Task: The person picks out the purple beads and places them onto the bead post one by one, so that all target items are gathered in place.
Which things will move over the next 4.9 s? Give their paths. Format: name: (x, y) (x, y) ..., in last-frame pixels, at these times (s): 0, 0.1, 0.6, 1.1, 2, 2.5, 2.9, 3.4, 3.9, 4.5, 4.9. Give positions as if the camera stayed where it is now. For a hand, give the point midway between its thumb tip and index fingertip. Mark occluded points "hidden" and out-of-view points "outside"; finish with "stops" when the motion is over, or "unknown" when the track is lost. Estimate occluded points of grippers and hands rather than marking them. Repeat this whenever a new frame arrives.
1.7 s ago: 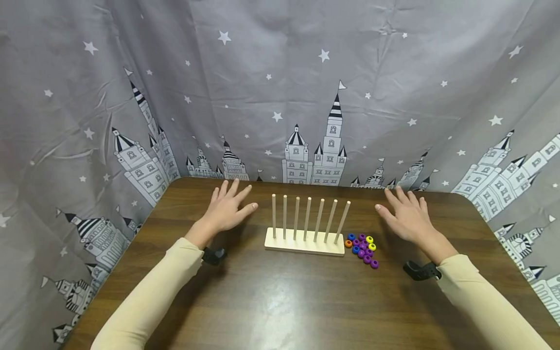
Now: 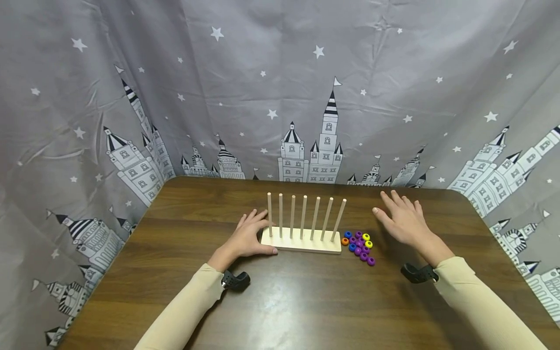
right hand: (366, 200) (366, 201) (369, 203) (370, 206) (370, 226) (365, 246) (360, 257) stops

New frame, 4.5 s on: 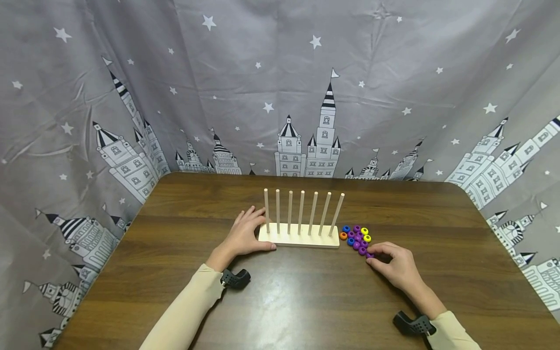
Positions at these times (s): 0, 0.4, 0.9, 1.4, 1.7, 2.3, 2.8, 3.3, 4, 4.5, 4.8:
purple bead: (369, 255) (370, 253) (370, 253) (371, 253) (370, 253) (366, 244) (362, 213) (339, 183) (279, 177) (266, 183) (266, 186)
right hand: (357, 255) (358, 253) (358, 252) (358, 253) (357, 252) (354, 244) (348, 215) (326, 186) (265, 177) (252, 184) (252, 189)

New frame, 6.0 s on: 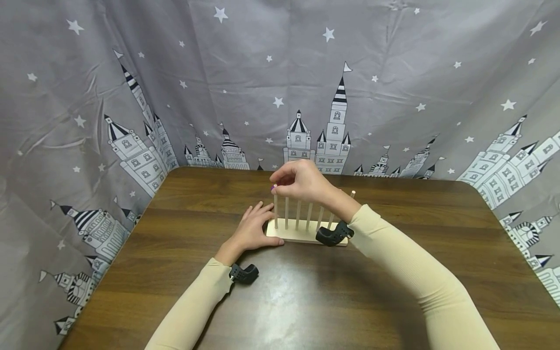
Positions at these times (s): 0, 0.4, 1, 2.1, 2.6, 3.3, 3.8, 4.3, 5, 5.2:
purple bead: (275, 188) (276, 226) stops
right hand: (262, 187) (263, 187) (262, 186) (351, 179) (369, 215) (365, 241) (363, 246) stops

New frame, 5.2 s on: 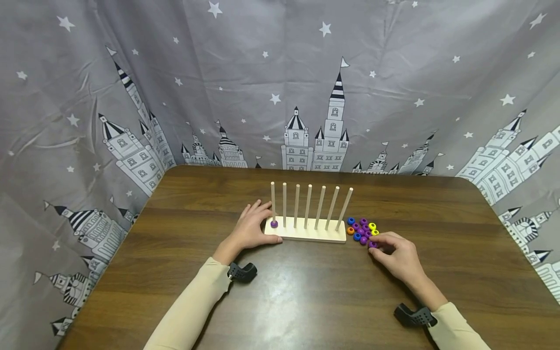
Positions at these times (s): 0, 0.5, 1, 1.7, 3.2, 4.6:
purple bead: (373, 245) (372, 246) (372, 245) (370, 241) (345, 173) (272, 172)
right hand: (360, 245) (358, 245) (358, 246) (358, 242) (331, 175) (259, 174)

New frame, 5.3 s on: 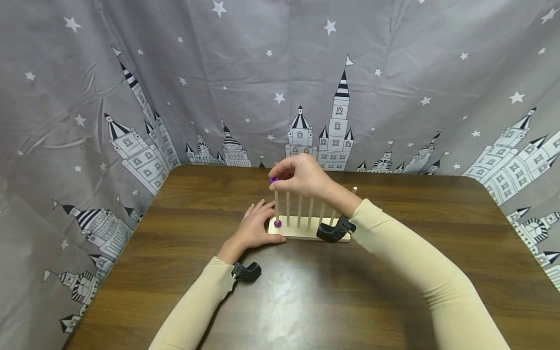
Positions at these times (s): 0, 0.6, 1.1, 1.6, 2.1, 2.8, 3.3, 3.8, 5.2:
purple bead: (275, 180) (277, 182) (277, 184) (277, 220) stops
right hand: (261, 183) (262, 186) (263, 188) (263, 186) (263, 183) (296, 174) (329, 177) (349, 192) (363, 229)

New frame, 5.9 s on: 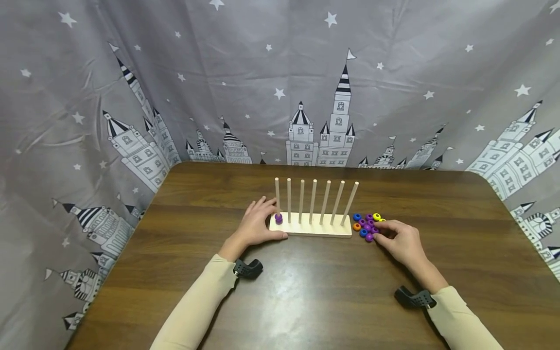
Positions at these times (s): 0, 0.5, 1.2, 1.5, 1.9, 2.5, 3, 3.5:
purple bead: (374, 230) (375, 232) (379, 229) (378, 229) (378, 228) (375, 228) (375, 226) (378, 211)
right hand: (363, 230) (362, 230) (365, 227) (364, 228) (365, 227) (362, 229) (362, 227) (365, 210)

